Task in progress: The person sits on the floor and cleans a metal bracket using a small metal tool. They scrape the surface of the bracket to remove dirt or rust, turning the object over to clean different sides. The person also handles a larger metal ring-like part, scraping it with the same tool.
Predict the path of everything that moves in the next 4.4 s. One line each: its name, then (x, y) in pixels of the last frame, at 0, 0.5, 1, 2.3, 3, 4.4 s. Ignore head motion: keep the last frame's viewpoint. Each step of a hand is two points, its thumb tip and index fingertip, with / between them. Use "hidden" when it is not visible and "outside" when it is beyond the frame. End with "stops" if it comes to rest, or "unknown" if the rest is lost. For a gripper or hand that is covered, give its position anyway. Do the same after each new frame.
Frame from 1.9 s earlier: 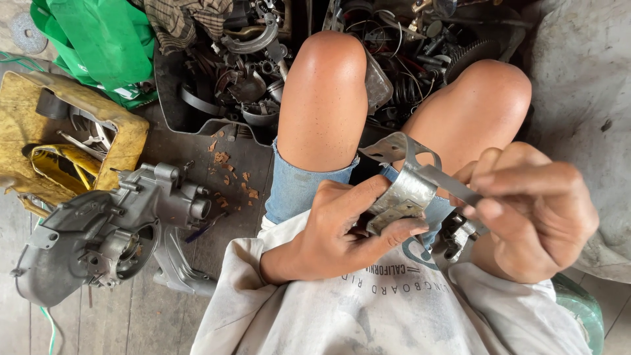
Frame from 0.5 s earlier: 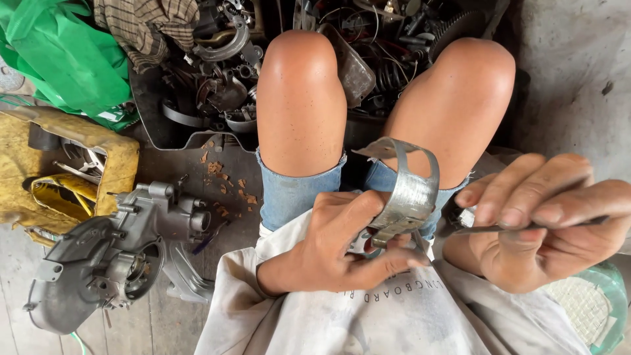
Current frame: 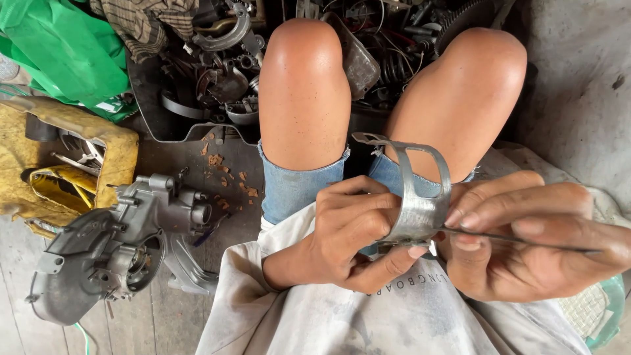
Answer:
curved slotted metal bracket: (416, 202) (409, 190) (399, 190) (384, 191) (378, 190) (376, 185)
thin metal scraper blade: (508, 238) (499, 210) (484, 219) (455, 217) (447, 214) (435, 215)
left hand: (421, 245)/(386, 248) (418, 230)/(386, 238) (419, 231)/(395, 240) (407, 230)/(398, 225) (399, 230)/(394, 218) (395, 226)/(395, 210)
right hand: (462, 230)/(543, 215) (469, 199)/(513, 198) (463, 207)/(512, 206) (439, 210)/(483, 209) (435, 205)/(474, 206) (423, 206)/(458, 212)

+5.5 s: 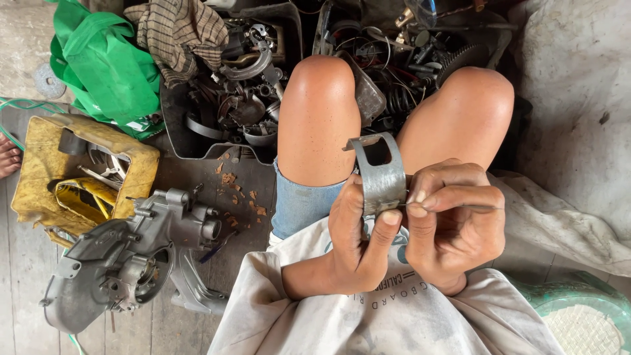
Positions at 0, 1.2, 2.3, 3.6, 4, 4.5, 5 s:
curved slotted metal bracket: (381, 179) (395, 204) (401, 161) (401, 163) (396, 156) stops
thin metal scraper blade: (419, 204) (556, 184) (502, 197) (426, 193) (418, 183) (417, 183) (419, 177)
left hand: (395, 213)/(396, 194) (439, 238)/(426, 260) (414, 198)/(426, 189) (399, 202)/(398, 204) (398, 192)/(402, 192) (395, 190)/(392, 195) (389, 195)/(387, 197)
right hand: (413, 195)/(436, 199) (540, 195)/(583, 188) (495, 201)/(527, 191) (427, 199)/(447, 196) (426, 186)/(431, 184) (428, 191)/(436, 188) (431, 191)/(436, 186)

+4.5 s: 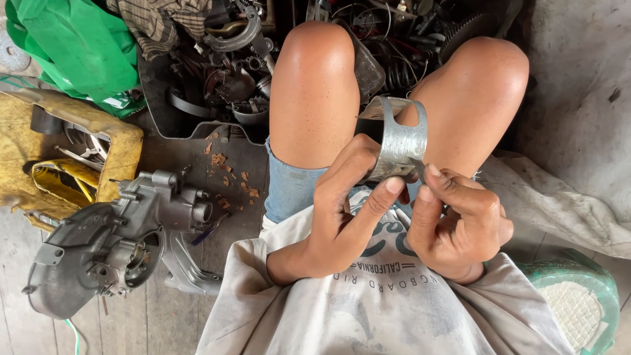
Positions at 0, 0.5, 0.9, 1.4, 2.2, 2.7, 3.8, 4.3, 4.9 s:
curved slotted metal bracket: (400, 142) (398, 142) (395, 144) (393, 141) (427, 171) (447, 183) (417, 155) (395, 145) (373, 132)
thin metal scraper blade: (422, 172) (424, 166) (421, 168) (408, 175) (422, 226) hidden hidden (424, 170) (400, 154)
left hand: (400, 184)/(396, 188) (394, 188)/(391, 189) (395, 192)/(394, 180) (390, 184)/(389, 181) (404, 218)/(401, 218) (405, 238)/(425, 249) (406, 203)/(411, 186) (405, 191)/(406, 175) (387, 169)/(388, 159)
right hand: (434, 181)/(442, 178) (437, 182)/(443, 177) (433, 181)/(438, 176) (418, 179)/(422, 184) (437, 216)/(436, 223) (453, 273)/(465, 278) (437, 202)/(447, 206) (436, 179)/(439, 174) (408, 159)/(419, 160)

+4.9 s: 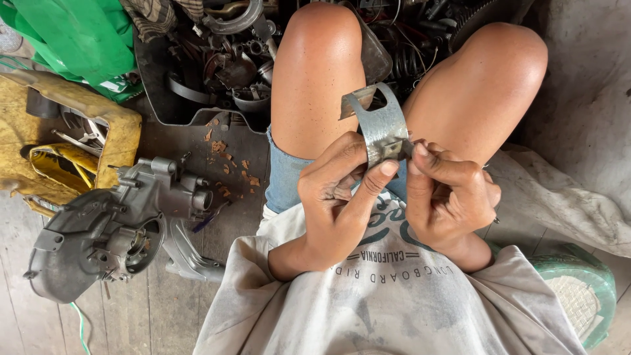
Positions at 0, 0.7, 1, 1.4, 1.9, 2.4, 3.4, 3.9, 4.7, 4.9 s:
curved slotted metal bracket: (382, 126) (392, 133) (395, 133) (394, 136) (391, 134) (390, 134) (390, 132) (384, 132) (371, 123) (380, 126)
thin metal scraper blade: (408, 150) (421, 157) (424, 158) (419, 169) (440, 158) (426, 161) (422, 163) (419, 154) (400, 156) (416, 145)
left hand: (395, 167)/(396, 155) (403, 180)/(404, 163) (404, 180)/(405, 166) (406, 186)/(404, 172) (400, 177)/(407, 152) (403, 183)/(402, 163) (406, 180)/(405, 159) (402, 176)/(398, 168) (389, 167)/(392, 142) (391, 164)/(391, 149)
right hand: (417, 155)/(428, 157) (434, 164)/(443, 165) (440, 168)/(447, 164) (430, 175)/(441, 181) (452, 176)/(460, 161) (442, 174)/(441, 166) (439, 172)/(437, 167) (431, 163)/(441, 169) (411, 162)/(415, 157) (428, 159)/(437, 150)

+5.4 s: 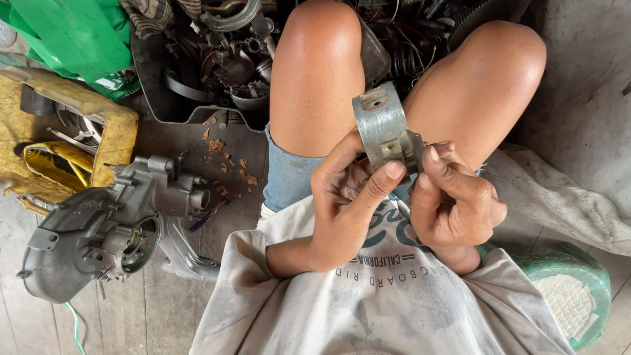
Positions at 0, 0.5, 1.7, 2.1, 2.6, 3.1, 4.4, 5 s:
thin metal scraper blade: (417, 151) (405, 159) (415, 149) (416, 149) (412, 146) (411, 148) (416, 147) (399, 141)
left hand: (399, 173)/(398, 146) (397, 175)/(397, 151) (392, 164)/(394, 144) (393, 169)/(393, 154) (397, 172)/(391, 163) (399, 171)/(394, 160) (394, 165)/(394, 152) (387, 161)/(387, 146)
right hand: (430, 167)/(440, 162) (415, 160)/(414, 165) (430, 166)/(429, 159) (434, 166)/(438, 153) (430, 159)/(432, 149) (426, 154)/(421, 154) (432, 160)/(438, 151) (417, 139)/(409, 142)

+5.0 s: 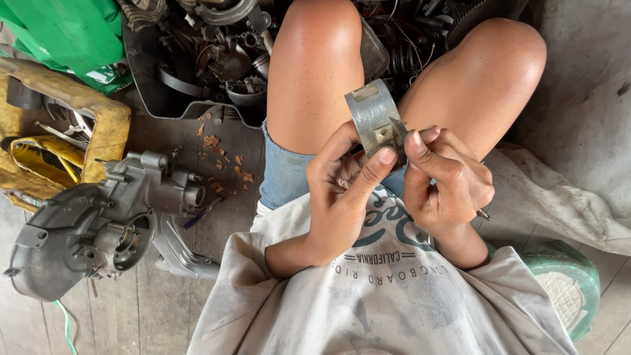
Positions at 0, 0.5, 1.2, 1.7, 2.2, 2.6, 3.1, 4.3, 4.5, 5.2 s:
curved slotted metal bracket: (376, 118) (380, 117) (379, 118) (390, 122) (393, 125) (389, 123) (389, 121) (387, 120) (383, 118) (382, 118)
thin metal scraper blade: (401, 138) (406, 149) (415, 148) (425, 160) (425, 153) (422, 154) (412, 138) (413, 133) (415, 130) (407, 127)
left hand: (391, 158)/(390, 143) (392, 155)/(392, 137) (394, 162)/(394, 141) (403, 170)/(404, 145) (411, 172)/(412, 141) (404, 169)/(405, 142) (401, 161)/(402, 149) (401, 158)/(399, 139) (398, 156)/(397, 138) (395, 153)/(394, 127)
right hand: (419, 136)/(411, 139) (421, 160)/(416, 153) (431, 149)/(430, 152) (437, 175)/(444, 172) (441, 158)/(436, 159) (439, 167)/(439, 155) (431, 140)/(425, 144) (426, 139)/(427, 134) (427, 140)/(429, 134) (421, 139)/(422, 131)

